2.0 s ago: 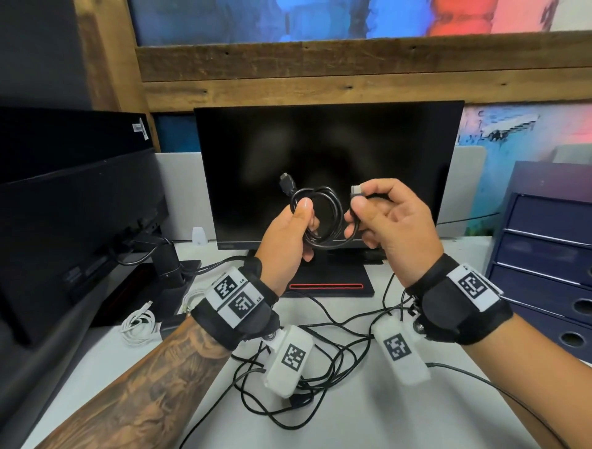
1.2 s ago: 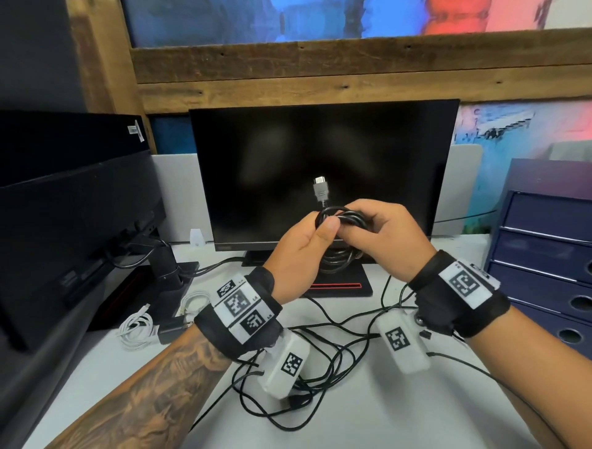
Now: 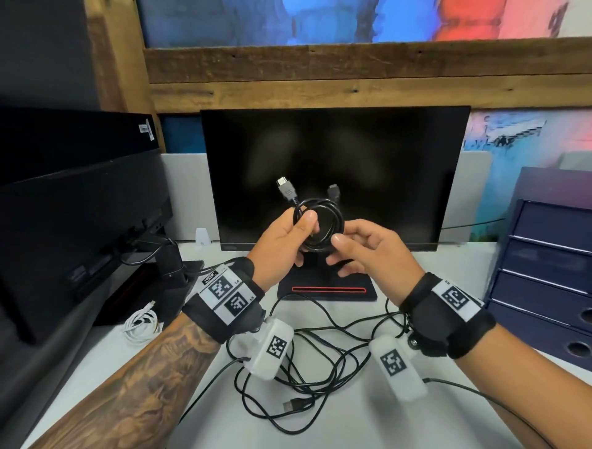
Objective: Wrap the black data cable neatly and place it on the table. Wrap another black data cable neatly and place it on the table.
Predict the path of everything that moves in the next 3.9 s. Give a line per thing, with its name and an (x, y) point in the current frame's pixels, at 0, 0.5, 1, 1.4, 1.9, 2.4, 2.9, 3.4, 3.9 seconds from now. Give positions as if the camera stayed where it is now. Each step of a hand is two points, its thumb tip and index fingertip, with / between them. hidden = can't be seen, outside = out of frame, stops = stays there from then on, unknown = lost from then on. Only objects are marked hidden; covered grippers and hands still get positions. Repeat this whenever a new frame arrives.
short coiled black cable: (318, 222) (254, 237) (219, 284) (238, 289) (230, 294) (235, 295) (244, 296) stops
long black USB cable: (313, 372) (313, 372) (313, 372) (313, 372) (313, 372) (280, 375) (325, 369) (328, 366) (306, 380)
left hand: (311, 213)/(315, 232) (251, 221)/(258, 240) (204, 264)/(192, 285) (206, 272)/(196, 291) (223, 277)/(208, 295) (282, 284)/(269, 294) (338, 304)/(337, 307) (351, 294)/(350, 305) (328, 278)/(325, 286)
right hand: (336, 239)/(329, 231) (274, 234)/(268, 234) (242, 275)/(244, 279) (255, 279)/(259, 280) (246, 282)/(255, 277) (310, 331)/(311, 333) (396, 346)/(390, 339) (375, 281)/(373, 283) (328, 395)/(317, 388)

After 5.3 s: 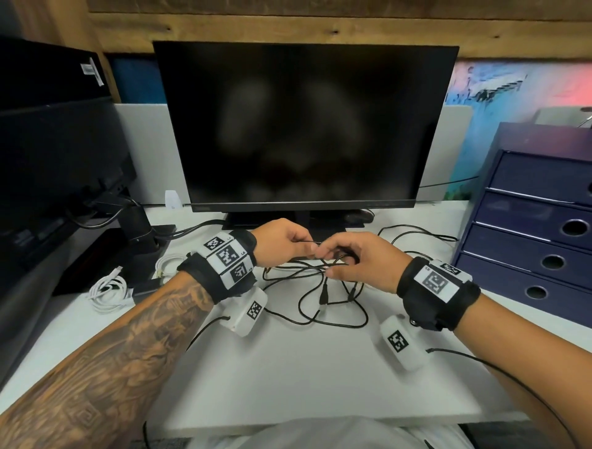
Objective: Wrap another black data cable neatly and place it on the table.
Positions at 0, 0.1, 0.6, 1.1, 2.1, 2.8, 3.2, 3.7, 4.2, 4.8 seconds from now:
long black USB cable: (322, 287) (321, 283) (320, 277) (317, 278) (334, 282) (299, 233) (301, 233) (315, 239) (285, 211) (289, 193)
left hand: (317, 244)/(313, 255) (317, 243)/(314, 254) (314, 235)/(310, 248) (313, 212)/(309, 230) (332, 223)/(333, 236) (295, 162)/(310, 177) (299, 172)/(300, 193) (313, 182)/(321, 200) (246, 130)/(260, 146) (231, 133)/(247, 144)
right hand: (326, 272)/(317, 258) (330, 261)/(317, 254) (338, 248)/(319, 240) (329, 230)/(318, 224) (351, 183)/(353, 183) (302, 262)/(300, 256) (324, 224)/(329, 233) (329, 208)/(332, 213) (320, 238)/(328, 247) (364, 174)/(352, 189)

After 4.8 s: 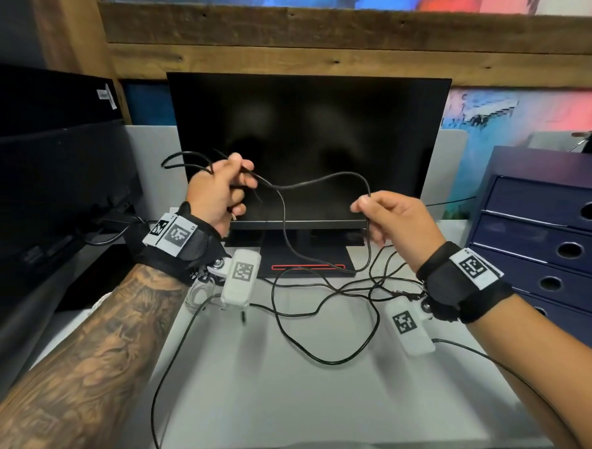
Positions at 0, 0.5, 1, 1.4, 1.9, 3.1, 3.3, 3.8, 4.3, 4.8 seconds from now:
long black USB cable: (291, 213) (321, 245) (323, 250) (326, 259) (313, 239) (336, 245) (329, 236) (312, 221) (299, 223) (328, 231)
left hand: (237, 157)/(252, 167) (293, 216)/(300, 195) (304, 225)/(321, 224) (315, 237)/(317, 247) (284, 179)/(284, 180) (335, 223)/(344, 251) (329, 215)/(347, 230) (302, 179)/(320, 173) (288, 189)/(299, 182) (325, 220)/(341, 241)
right hand: (364, 197)/(353, 211) (376, 199)/(371, 198) (339, 227)/(331, 236) (337, 229)/(334, 235) (316, 253)/(302, 264) (343, 211)/(342, 212) (355, 203)/(346, 200) (318, 254)/(303, 251) (315, 252)/(321, 267) (357, 200)/(352, 202)

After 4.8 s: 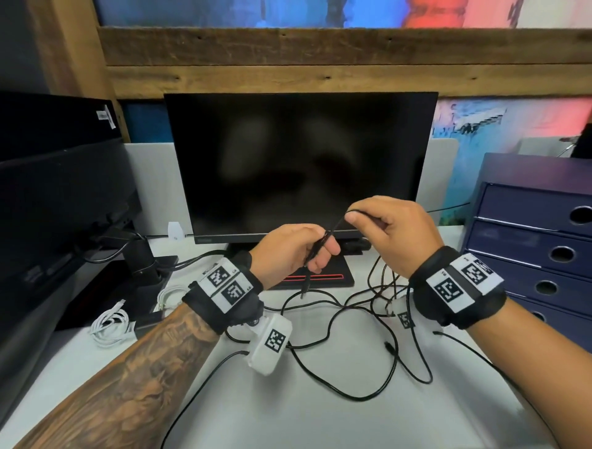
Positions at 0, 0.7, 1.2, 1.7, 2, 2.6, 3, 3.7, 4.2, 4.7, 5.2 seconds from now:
long black USB cable: (324, 243) (294, 239) (317, 256) (310, 235) (303, 243) (312, 264) (293, 240) (280, 240) (307, 248) (308, 238) (319, 252)
left hand: (320, 232)/(337, 253) (286, 210)/(293, 202) (320, 240)/(333, 262) (300, 209)/(317, 203) (300, 222)/(310, 215) (326, 250)/(328, 271) (288, 217)/(285, 234) (280, 220)/(284, 234) (305, 221)/(307, 235) (302, 215)/(315, 208) (322, 249)/(329, 260)
right hand: (351, 212)/(346, 214) (298, 290)/(304, 300) (338, 233)/(333, 236) (319, 269)/(313, 278) (307, 285)/(316, 296) (327, 250)/(331, 254) (380, 230)/(367, 238) (416, 180)/(377, 194) (328, 247)/(316, 252) (307, 273)/(299, 281) (321, 269)/(322, 274)

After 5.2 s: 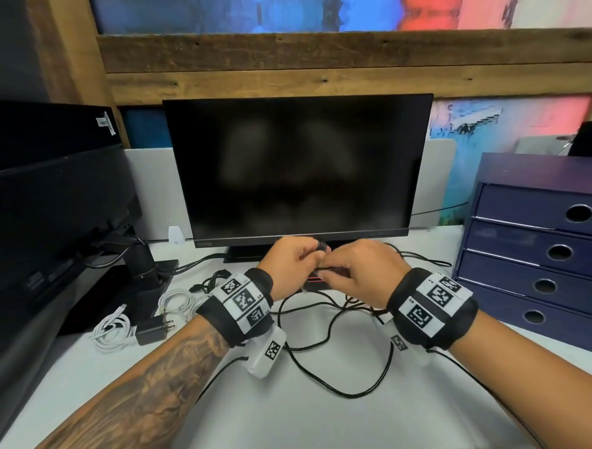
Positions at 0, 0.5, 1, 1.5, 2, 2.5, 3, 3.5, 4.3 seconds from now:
long black USB cable: (318, 255) (303, 245) (302, 240) (312, 259) (312, 260) (313, 243) (304, 243) (318, 247) (311, 266)
left hand: (320, 251)/(328, 262) (299, 218)/(305, 236) (298, 224)/(311, 221) (306, 257)/(311, 269) (314, 246)/(326, 267) (303, 220)/(319, 216) (306, 234)/(317, 233) (309, 225)/(327, 240) (312, 251)/(317, 272)
right hand: (320, 271)/(321, 276) (341, 245)/(339, 252) (302, 288)/(325, 300) (321, 264)/(332, 265) (354, 221)/(358, 224) (316, 269)/(315, 279) (308, 268)/(312, 276) (340, 230)/(329, 229) (321, 263)/(321, 264)

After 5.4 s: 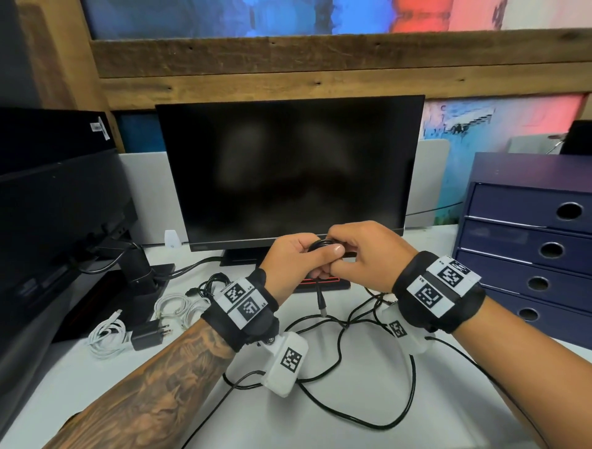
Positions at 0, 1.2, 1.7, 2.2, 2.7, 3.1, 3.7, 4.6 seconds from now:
long black USB cable: (322, 255) (305, 280) (304, 286) (305, 285) (284, 278) (301, 272) (307, 279) (297, 277)
left hand: (339, 247)/(331, 260) (305, 263)/(304, 261) (309, 266)/(307, 264) (306, 262)/(313, 263) (287, 259)/(296, 259) (295, 248)/(309, 252) (308, 252)/(321, 258) (299, 259)/(310, 262)
right hand: (330, 261)/(338, 259) (328, 274)/(318, 270) (321, 277)/(309, 278) (293, 286)/(292, 293) (322, 260)/(316, 268) (328, 261)/(322, 255) (300, 269)/(292, 280) (322, 266)/(336, 278)

